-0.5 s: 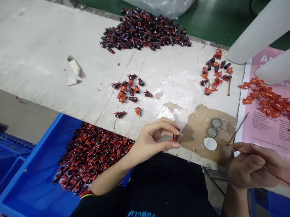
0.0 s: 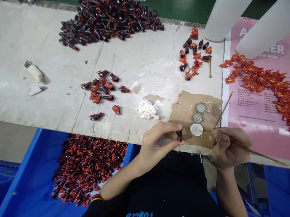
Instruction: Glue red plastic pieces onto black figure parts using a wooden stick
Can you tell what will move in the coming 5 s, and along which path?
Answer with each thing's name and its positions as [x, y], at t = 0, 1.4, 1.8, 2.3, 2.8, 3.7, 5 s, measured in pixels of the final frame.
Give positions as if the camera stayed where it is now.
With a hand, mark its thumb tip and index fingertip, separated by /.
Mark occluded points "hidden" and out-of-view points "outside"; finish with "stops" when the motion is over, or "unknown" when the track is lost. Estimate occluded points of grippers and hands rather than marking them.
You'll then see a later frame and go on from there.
long wooden stick: [245, 149] [238, 159] [218, 140] [216, 140] [216, 140] hidden [239, 216]
black figure part: [179, 134] [186, 140] [185, 139] [185, 138] [184, 139] [183, 136] [197, 170]
left hand: [183, 142]/[183, 130] [191, 146]/[190, 137] [189, 148]/[187, 136] [190, 147]/[185, 136] [190, 146]/[186, 134] [190, 145]/[181, 132] [200, 168]/[203, 177]
right hand: [218, 134]/[216, 130] [212, 145]/[209, 144] [218, 133]/[215, 133] [216, 132]/[212, 133] [219, 133]/[215, 134] [260, 90]/[251, 92] [201, 176]/[202, 177]

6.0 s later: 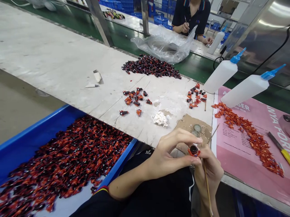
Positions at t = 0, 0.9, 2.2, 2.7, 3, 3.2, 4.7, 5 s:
long wooden stick: [207, 184] [203, 172] outside hidden hidden hidden [230, 161] [220, 131]
black figure part: [193, 149] [194, 153] hidden hidden hidden hidden [221, 131] [138, 92]
red plastic piece: [194, 153] [193, 157] hidden hidden hidden hidden [217, 133] [137, 95]
left hand: [202, 164]/[205, 145] [202, 163]/[204, 155] unknown
right hand: [192, 156]/[191, 162] [191, 155]/[189, 157] unknown

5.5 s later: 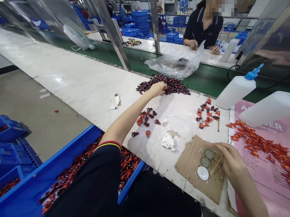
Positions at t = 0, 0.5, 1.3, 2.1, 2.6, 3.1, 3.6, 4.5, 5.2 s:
long wooden stick: [219, 162] [218, 164] [219, 161] [247, 208] [247, 198] [232, 189] [231, 192] [250, 188] [233, 195]
black figure part: hidden [159, 97] [166, 100] [184, 165] [192, 162] [192, 164] [192, 165] [198, 173] [197, 175]
left hand: [163, 92]/[167, 91] [152, 101]/[153, 101] [170, 103]/[169, 104] [188, 172]/[188, 159] [195, 171]/[196, 162] [194, 171]/[195, 162] [195, 173]/[196, 164] [199, 181]/[201, 171] [197, 179]/[200, 171]
right hand: [226, 155]/[213, 146] [226, 157]/[212, 148] [225, 155]/[214, 147] [224, 177]/[215, 165] [228, 179]/[231, 172] [213, 172]/[213, 165] [211, 173]/[210, 166] [242, 175]/[239, 173] [206, 176]/[206, 170]

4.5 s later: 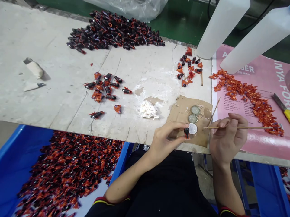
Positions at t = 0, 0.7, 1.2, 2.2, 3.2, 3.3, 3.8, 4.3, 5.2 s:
long wooden stick: [238, 128] [226, 140] [216, 132] [216, 137] [215, 137] [221, 137] hidden hidden [239, 173]
black figure part: [186, 132] [186, 134] [186, 132] [185, 131] [185, 132] [185, 132] [184, 131] [182, 130] [198, 121]
left hand: [189, 139]/[189, 129] [186, 137]/[189, 129] [188, 139]/[188, 130] [188, 137]/[187, 129] [189, 139]/[186, 129] [190, 140]/[186, 129] [189, 137]/[185, 129] [185, 136]/[181, 128] [197, 125]/[207, 117]
right hand: [230, 119]/[227, 118] [196, 132]/[196, 126] [207, 128]/[205, 127] [206, 131]/[205, 130] [207, 132]/[206, 131] [218, 133]/[215, 131] [250, 98]/[245, 94] [235, 97]/[227, 98] [211, 136]/[204, 140]

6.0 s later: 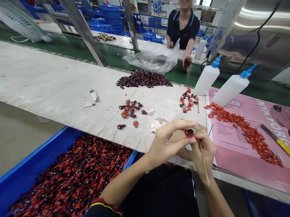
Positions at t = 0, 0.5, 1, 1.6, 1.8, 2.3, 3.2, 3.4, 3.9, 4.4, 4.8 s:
long wooden stick: [203, 159] [207, 179] outside hidden outside [206, 114] [207, 109] [208, 109] [209, 107] [209, 116] [210, 122]
black figure part: [190, 132] [187, 140] [187, 157] [191, 157] [188, 144] [159, 123] [126, 98] stops
red plastic piece: [188, 134] [185, 142] [185, 159] [191, 159] [189, 146] [159, 123] [125, 97] stops
handful of red-and-black figure parts: [186, 64] [186, 64] [186, 64] [186, 64] [186, 64] [186, 64] [187, 70] [190, 74] [191, 76] [178, 72] [167, 109]
left hand: [196, 140]/[198, 124] [197, 156]/[195, 147] outside/[200, 201] unknown
right hand: [189, 136]/[189, 144] [186, 149]/[186, 154] [189, 186]/[179, 179] [200, 209]/[197, 211] [190, 166]/[188, 169] [197, 109]/[193, 106] [203, 112]/[196, 109] [203, 112]/[197, 110] [205, 106]/[197, 107] [204, 110]/[200, 108] [204, 109]/[201, 107]

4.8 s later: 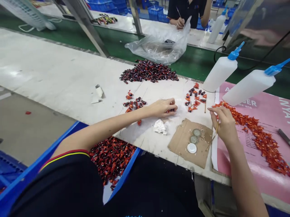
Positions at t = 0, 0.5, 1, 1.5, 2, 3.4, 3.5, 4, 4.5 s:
long wooden stick: [217, 128] [216, 144] [214, 139] [204, 135] stops
handful of red-and-black figure parts: [171, 108] [164, 106] stops
red-and-black figure part: hidden [167, 112] [167, 112] [169, 117] [179, 143] [185, 141] [185, 141] [181, 139] [180, 140]
right hand: [211, 112]/[208, 109] [212, 131]/[207, 127] [216, 133]/[207, 125] [195, 151]/[191, 143] [178, 148]/[177, 146] [186, 143]/[183, 142] [186, 143]/[183, 142] [180, 145]/[180, 141] [181, 144]/[180, 142]

